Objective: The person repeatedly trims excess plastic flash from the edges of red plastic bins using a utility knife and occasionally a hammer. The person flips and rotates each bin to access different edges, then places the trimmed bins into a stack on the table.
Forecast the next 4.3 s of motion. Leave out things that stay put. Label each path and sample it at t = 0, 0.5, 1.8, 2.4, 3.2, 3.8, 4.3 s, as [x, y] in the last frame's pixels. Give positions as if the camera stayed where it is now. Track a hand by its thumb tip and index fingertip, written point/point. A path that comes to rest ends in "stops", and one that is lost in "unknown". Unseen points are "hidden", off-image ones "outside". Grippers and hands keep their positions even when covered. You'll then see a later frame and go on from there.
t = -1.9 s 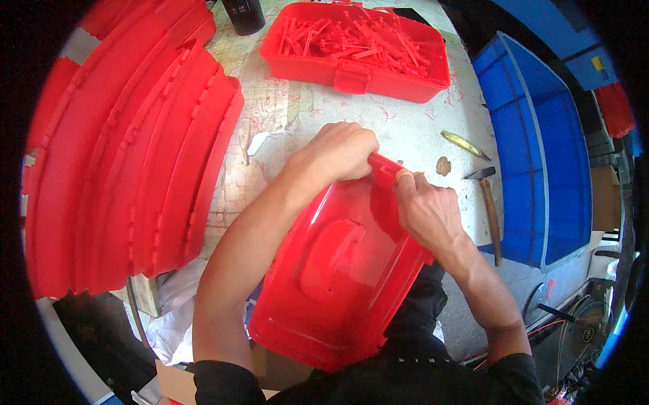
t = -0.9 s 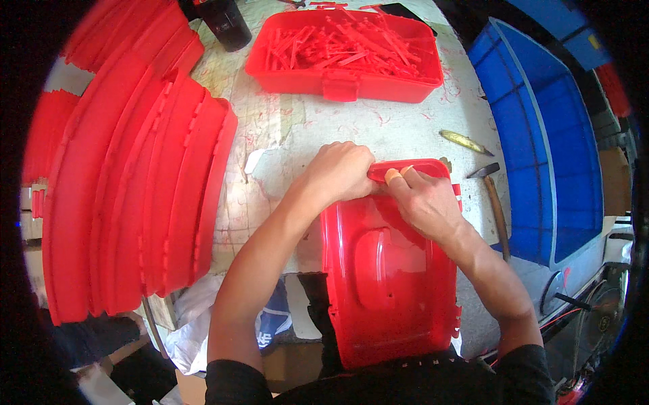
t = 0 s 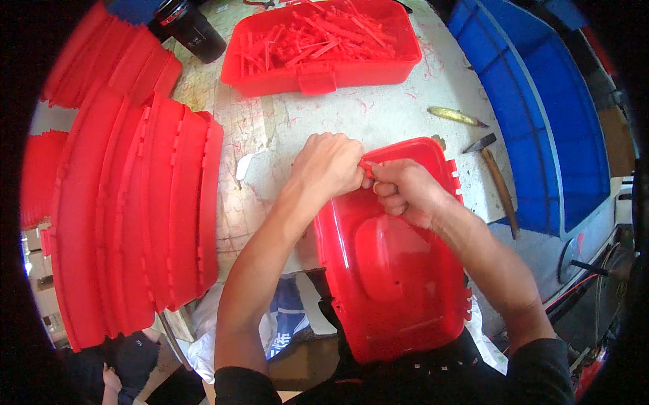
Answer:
red plastic toolbox lid: [390, 251] [394, 250] [397, 249] [393, 247] [415, 233] [446, 208] [447, 245]
left hand: [354, 175]/[343, 166] [355, 168]/[345, 162] [351, 160]/[349, 156] [354, 153]/[361, 141] [353, 179]/[398, 138] [358, 201]/[377, 136] [390, 189]/[378, 155]
right hand: [374, 168]/[366, 181] [376, 175]/[378, 186] [370, 153]/[369, 165] [370, 149]/[366, 161] [377, 160]/[371, 170] [368, 172]/[372, 186] [398, 145]/[403, 136]

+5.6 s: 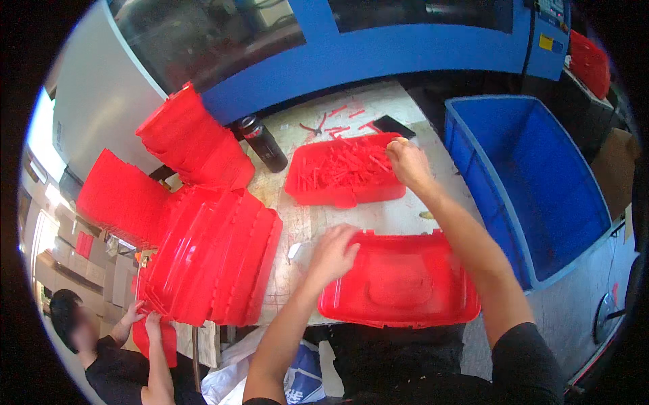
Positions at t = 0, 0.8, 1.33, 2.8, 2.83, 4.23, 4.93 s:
red plastic toolbox lid: [399, 278] [404, 280] [357, 311] [370, 305] [369, 306] [380, 313] [382, 315]
thin red plastic strip: [391, 147] [509, 288] [430, 263] [388, 256] [388, 256] [386, 260] hidden
left hand: [352, 244]/[350, 228] [483, 258]/[506, 246] [363, 241]/[358, 234] [376, 254]/[371, 250] [376, 254]/[371, 251] [378, 256]/[375, 251] [379, 252]/[376, 248]
right hand: [391, 149]/[391, 148] [496, 297]/[496, 290] [435, 274]/[430, 261] [391, 252]/[391, 260] [392, 250]/[388, 261] [390, 258]/[387, 267] [392, 252]/[386, 259]

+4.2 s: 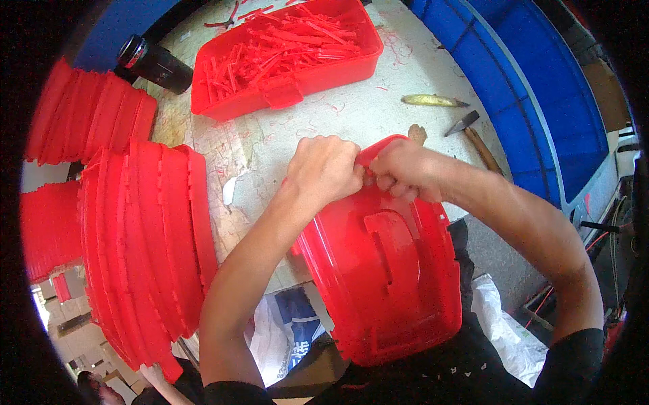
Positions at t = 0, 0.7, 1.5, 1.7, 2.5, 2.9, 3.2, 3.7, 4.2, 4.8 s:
red plastic toolbox lid: [377, 253] [380, 254] [379, 254] [381, 252] [379, 251] [379, 249] [380, 251] [375, 246] [367, 245] [370, 223]
thin red plastic strip: [368, 174] hidden hidden hidden hidden hidden hidden hidden hidden [449, 243]
yellow utility knife: [433, 100] [433, 100] [433, 100] [433, 100] [433, 100] [433, 100] [433, 100] [433, 100] [433, 100] [414, 102]
left hand: [353, 169]/[346, 162] [354, 163]/[346, 157] [356, 161]/[348, 157] [357, 158]/[349, 154] [357, 161]/[343, 158] [360, 159]/[345, 156] [363, 158]/[347, 154] [316, 106]/[343, 108] [320, 167]/[309, 137] [378, 171]/[363, 133]
right hand: [375, 171]/[372, 185] [375, 161]/[366, 172] [376, 151]/[371, 165] [367, 154]/[378, 155] [380, 157]/[384, 137] [398, 156]/[401, 150] [395, 151]/[397, 143] [295, 211]/[296, 198] [439, 192]/[433, 174] [420, 99]/[416, 87]

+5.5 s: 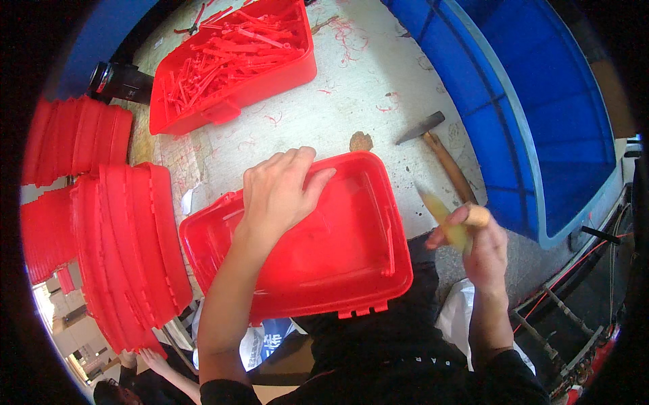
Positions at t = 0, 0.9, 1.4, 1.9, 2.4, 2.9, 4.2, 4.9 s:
red plastic toolbox lid: [302, 239] [307, 239] [309, 238] [308, 237] [301, 239] [303, 238] [304, 238] [273, 230]
thin red plastic strip: [388, 241] [388, 241] [389, 243] [390, 237] [381, 220] [380, 211] [380, 211] hidden
yellow utility knife: [444, 217] [402, 203] [404, 214] [428, 299] [411, 186] hidden [437, 263] [461, 259]
left hand: [329, 171]/[307, 164] [331, 170]/[300, 172] [329, 169]/[300, 172] [331, 165]/[301, 167] [338, 158]/[311, 159] [331, 152]/[309, 149] [330, 154]/[312, 154] [220, 163]/[212, 160]
right hand: [475, 225]/[452, 214] [407, 194]/[400, 207] [405, 211]/[401, 226] [431, 297]/[433, 292] [422, 186]/[430, 190] [450, 256]/[454, 256] [443, 264]/[449, 261] [449, 260]/[456, 259]

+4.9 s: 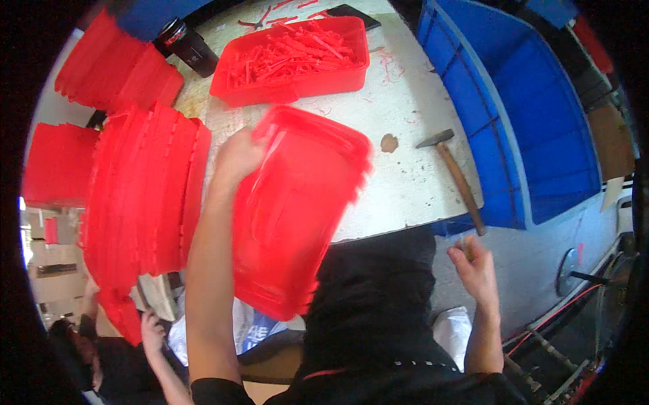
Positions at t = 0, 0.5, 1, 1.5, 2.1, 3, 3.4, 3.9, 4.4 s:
red plastic toolbox lid: [296, 208] [331, 209] [323, 198] [325, 200] [319, 200] [316, 199] [318, 201] stops
yellow utility knife: [461, 247] [428, 221] [412, 199] [413, 207] [435, 224] [435, 204] [419, 261] [414, 234] [429, 210]
left hand: [267, 136]/[257, 134] [354, 176]/[336, 148] [348, 151]/[320, 148] [351, 150]/[322, 148] [355, 151]/[327, 146] [364, 149]/[341, 145] [358, 148]/[337, 145] [350, 156]/[327, 147] [347, 159]/[317, 153]
right hand: [450, 250]/[456, 252] [432, 218]/[422, 230] [414, 197]/[405, 209] [415, 206]/[408, 220] [441, 222]/[438, 228] [435, 208]/[447, 217] [422, 262]/[431, 270] [406, 238]/[414, 238] [434, 215]/[433, 214]

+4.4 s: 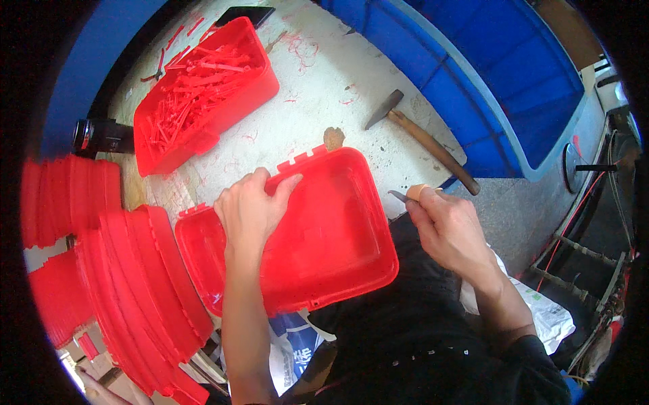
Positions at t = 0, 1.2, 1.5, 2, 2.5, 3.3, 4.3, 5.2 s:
red plastic toolbox lid: [290, 233] [298, 241] [296, 237] [298, 237] [289, 234] [279, 222] [277, 210] [277, 210]
yellow utility knife: [406, 199] [407, 212] [413, 224] [407, 258] [396, 245] [413, 231] [310, 94] [310, 94]
left hand: [296, 179]/[264, 185] [304, 181]/[278, 188] [303, 177]/[273, 187] [299, 183]/[272, 187] [295, 184]/[268, 183] [232, 208]/[232, 169] [260, 344]/[260, 342] [247, 361]/[239, 358]
right hand: [413, 204]/[412, 202] [417, 222]/[423, 221] [421, 232]/[426, 231] [414, 264]/[428, 262] [387, 255]/[400, 243] [411, 247]/[413, 230] [348, 70]/[359, 79] [288, 362]/[268, 361]

